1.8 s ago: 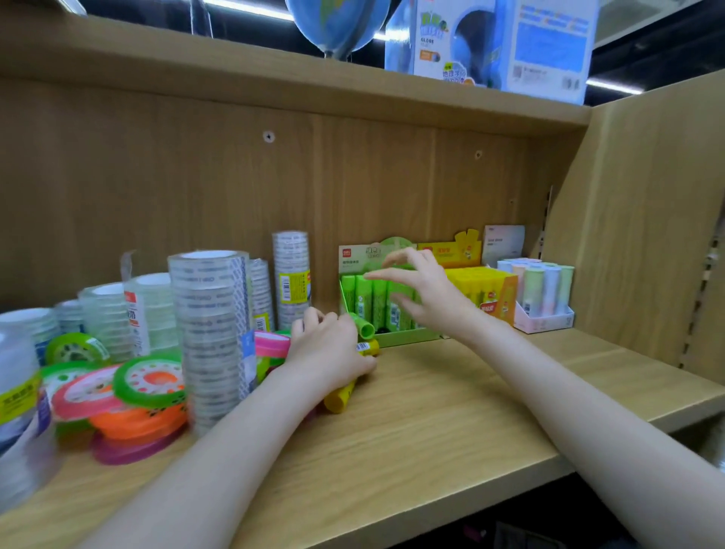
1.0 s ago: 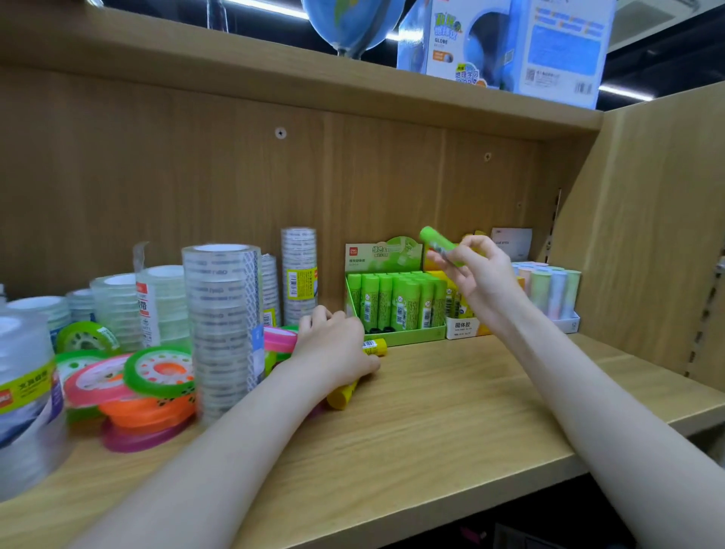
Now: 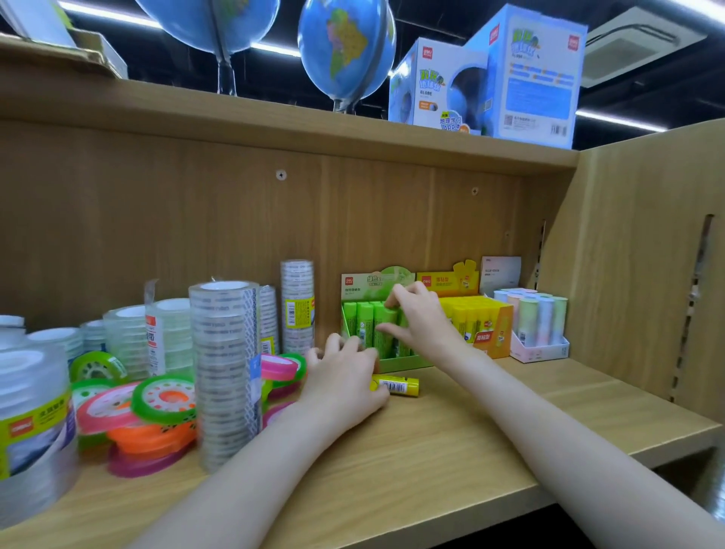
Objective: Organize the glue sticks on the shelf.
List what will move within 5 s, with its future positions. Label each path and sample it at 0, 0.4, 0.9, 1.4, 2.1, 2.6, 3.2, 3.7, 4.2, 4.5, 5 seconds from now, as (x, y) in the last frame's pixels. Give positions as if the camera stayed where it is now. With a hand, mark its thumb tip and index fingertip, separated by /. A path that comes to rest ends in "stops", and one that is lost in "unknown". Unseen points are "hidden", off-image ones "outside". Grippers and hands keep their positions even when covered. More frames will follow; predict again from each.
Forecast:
yellow glue stick: (394, 386) (394, 386) (420, 387) (474, 313) (446, 313) hidden hidden hidden hidden hidden hidden
yellow glue stick: (337, 422) (337, 422) (337, 422) (337, 422) (337, 422) (391, 394) (454, 326) (462, 291) (449, 305) (454, 321) hidden
yellow glue stick: hidden hidden hidden hidden hidden (376, 373) (387, 342) (391, 342) (389, 346) (386, 345) (394, 351)
left hand: (388, 375)/(375, 361) (381, 374)/(373, 361) (393, 372)/(391, 346) (414, 381)/(394, 388) (398, 330)/(401, 349) (372, 364)/(384, 357) (395, 336)/(385, 323) (398, 347)/(410, 308) (394, 344)/(403, 306) (392, 345)/(400, 305) (395, 362)/(396, 309)
right hand: (374, 325)/(386, 304) (375, 316)/(382, 303) (426, 392)/(430, 379) (470, 323)/(480, 277) (437, 312)/(428, 297) (417, 400)/(412, 382) (454, 331)/(457, 298) (459, 295)/(451, 280) (438, 297)/(455, 281) (439, 309)/(439, 299) (405, 338)/(396, 314)

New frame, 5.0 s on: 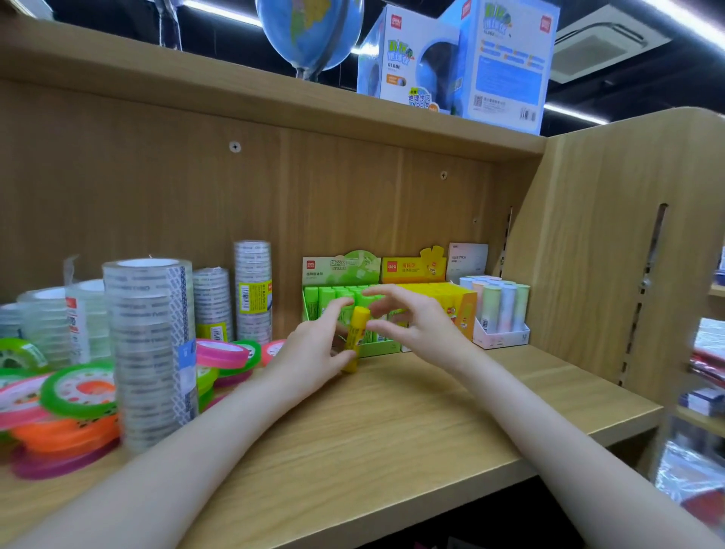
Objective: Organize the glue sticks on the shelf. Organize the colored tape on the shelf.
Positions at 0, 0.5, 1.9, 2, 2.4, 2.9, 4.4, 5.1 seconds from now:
green glue stick: hidden hidden (311, 301) (311, 301) (314, 302) (322, 273) (322, 305) (322, 305)
yellow glue stick: (355, 337) (376, 322) hidden hidden hidden hidden hidden hidden
magenta tape roll: (239, 414) (239, 414) (239, 414) (239, 414) (239, 414) (239, 414) (239, 414) (265, 354)
left hand: (355, 349)/(358, 293) (356, 339)/(358, 322) (305, 331)/(311, 315) (304, 332)/(311, 317) (303, 335)/(313, 324) (301, 334)/(312, 322) (125, 391)/(145, 310) (181, 379)/(108, 276)
right hand: (366, 324)/(357, 298) (372, 325)/(378, 311) (318, 284)/(310, 271) (312, 294)/(304, 278) (312, 297)/(308, 282) (326, 249)/(335, 244) (267, 396)/(256, 349) (267, 365)/(286, 356)

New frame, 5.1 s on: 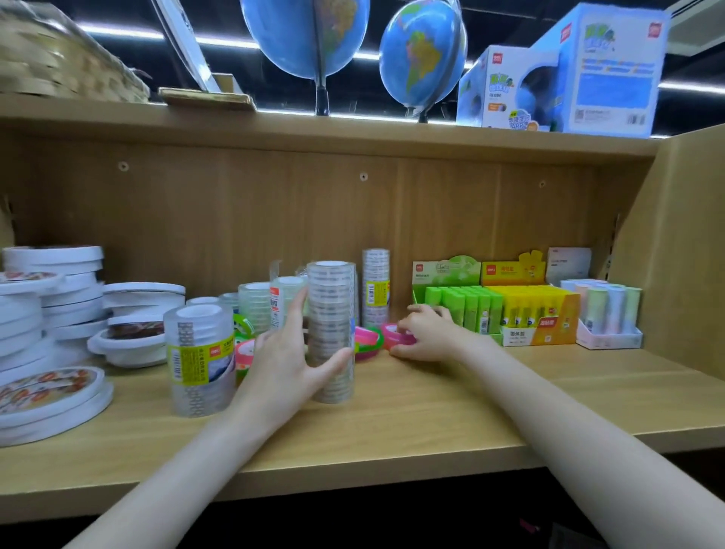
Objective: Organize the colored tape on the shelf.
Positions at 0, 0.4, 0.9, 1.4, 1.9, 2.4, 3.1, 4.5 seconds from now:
tall stack of clear tape: (331, 331) (327, 330) (326, 332) (327, 331) (327, 331) (320, 335) (309, 336) (399, 297)
magenta tape roll: (398, 334) (432, 372) stops
coral orange tape roll: (399, 345) (432, 385) stops
pink and green tape roll bunch: (367, 340) (367, 340) (388, 348) (395, 326) (393, 329) (438, 350) stops
lime and green tape roll stack: hidden hidden (356, 355) (356, 355) (356, 355) (356, 355) (366, 365) (383, 376)
left hand: (353, 343)/(307, 273) (349, 344)/(308, 281) (345, 346)/(314, 296) (347, 346)/(310, 294) (347, 349)/(312, 298) (344, 356)/(311, 300) (328, 353)/(306, 312) (321, 343)/(328, 307)
right hand: (389, 347)/(402, 342) (384, 336)/(377, 318) (391, 357)/(371, 334) (380, 342)/(386, 315) (385, 342)/(385, 316) (396, 339)/(388, 311) (377, 366)/(360, 342) (399, 290)/(406, 260)

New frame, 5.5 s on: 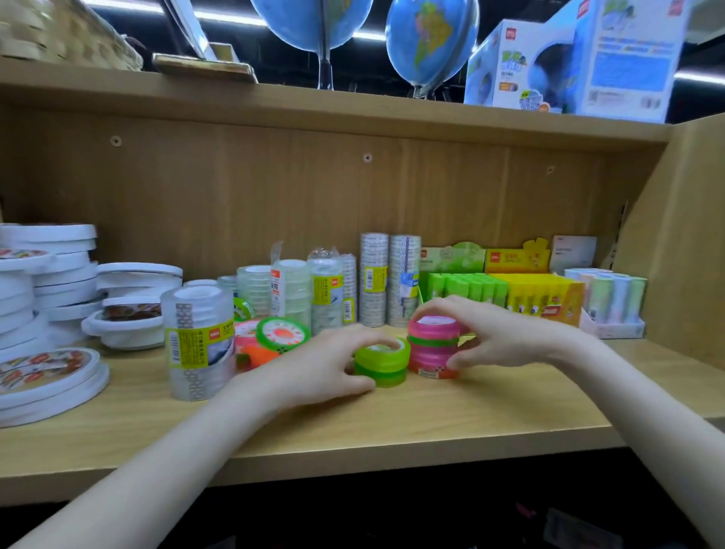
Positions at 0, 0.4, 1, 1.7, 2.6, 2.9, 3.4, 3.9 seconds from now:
wide clear tape pack with yellow label: (199, 342) (199, 342) (199, 342) (203, 346) (293, 333) stops
magenta tape roll: (433, 361) (408, 332) hidden hidden hidden hidden hidden hidden
coral orange tape roll: (433, 372) (410, 341) hidden hidden hidden hidden hidden hidden
pink and green tape roll bunch: (434, 334) (407, 311) (412, 315) stops
lime and green tape roll stack: (382, 362) (379, 332) (368, 334) stops
green tape roll: (282, 333) (282, 333) (282, 333) (385, 338) (379, 310) (358, 321) (393, 326) (444, 350)
coral pink tape roll: (247, 333) (247, 333) (294, 334) (354, 335) (359, 338) (361, 334) (390, 338) (443, 364)
orange and purple tape roll stack: (262, 358) (262, 358) (262, 358) (377, 362) (378, 363) (378, 363) (382, 366) (391, 364)
left hand: (381, 380)/(405, 339) (361, 337)/(380, 313) (266, 345)/(276, 310) (239, 351)/(238, 290) (297, 346)/(301, 288) (295, 346)/(304, 286) (297, 345)/(301, 287) (406, 376)/(392, 356)
right hand: (438, 363)/(408, 323) (403, 331)/(395, 295) (322, 363)/(304, 313) (357, 382)/(347, 335) (352, 332)/(368, 303) (339, 337)/(348, 312) (364, 348)/(383, 316) (432, 379)/(426, 342)

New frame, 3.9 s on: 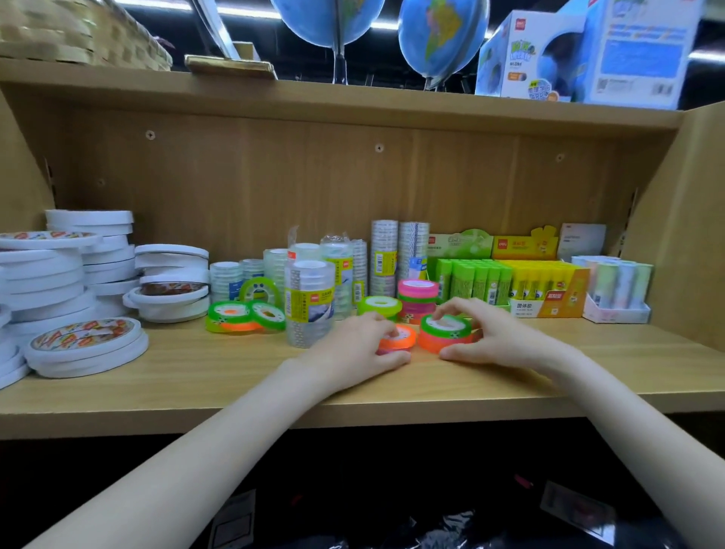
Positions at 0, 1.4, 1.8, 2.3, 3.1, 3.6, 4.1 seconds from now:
green tape roll: (445, 326) (419, 264) stops
coral pink tape roll: (444, 338) (420, 274) stops
orange and purple tape roll stack: (397, 338) (386, 291) (380, 295) stops
green and orange tape roll bunch: (244, 318) (244, 318) (244, 318) (262, 315) (222, 331) (242, 326) (254, 335)
lime green tape roll: (259, 292) (259, 292) (259, 292) (259, 292) (247, 298) (292, 342) (282, 334)
left hand: (410, 348)/(398, 332) (396, 301)/(385, 270) (389, 302)/(384, 259) (244, 309)/(256, 286) (216, 329)/(198, 327) (218, 308)/(220, 293) (250, 318)/(255, 297)
right hand: (433, 352)/(429, 319) (413, 286)/(413, 256) (430, 288)/(433, 243) (296, 320)/(308, 244) (257, 287)/(240, 271) (279, 355)/(280, 345) (246, 360)/(248, 306)

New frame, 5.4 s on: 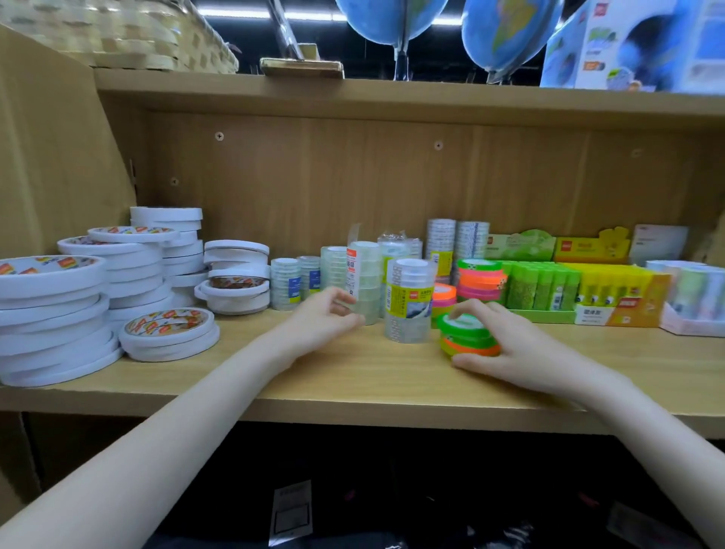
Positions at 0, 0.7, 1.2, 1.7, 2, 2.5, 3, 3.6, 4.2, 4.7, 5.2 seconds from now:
wide clear tape pack with yellow label: (410, 300) (362, 298) stops
green and orange tape roll bunch: (469, 335) (431, 274) (438, 272) stops
left hand: (364, 319)/(356, 302) (373, 317)/(341, 295) (415, 287)/(419, 248) (455, 279)/(418, 266) (457, 278)/(425, 267) (458, 284)/(426, 258) (448, 276)/(428, 260) (450, 293)/(430, 263) (447, 308)/(422, 277) (447, 295)/(424, 276) (442, 303)/(427, 279)
right hand: (444, 358)/(441, 315) (413, 287)/(420, 258) (484, 237)/(465, 237) (475, 282)/(479, 263) (469, 275)/(477, 245) (467, 291)/(480, 241) (465, 292)/(478, 244) (472, 292)/(483, 250) (471, 301)/(483, 254) stops

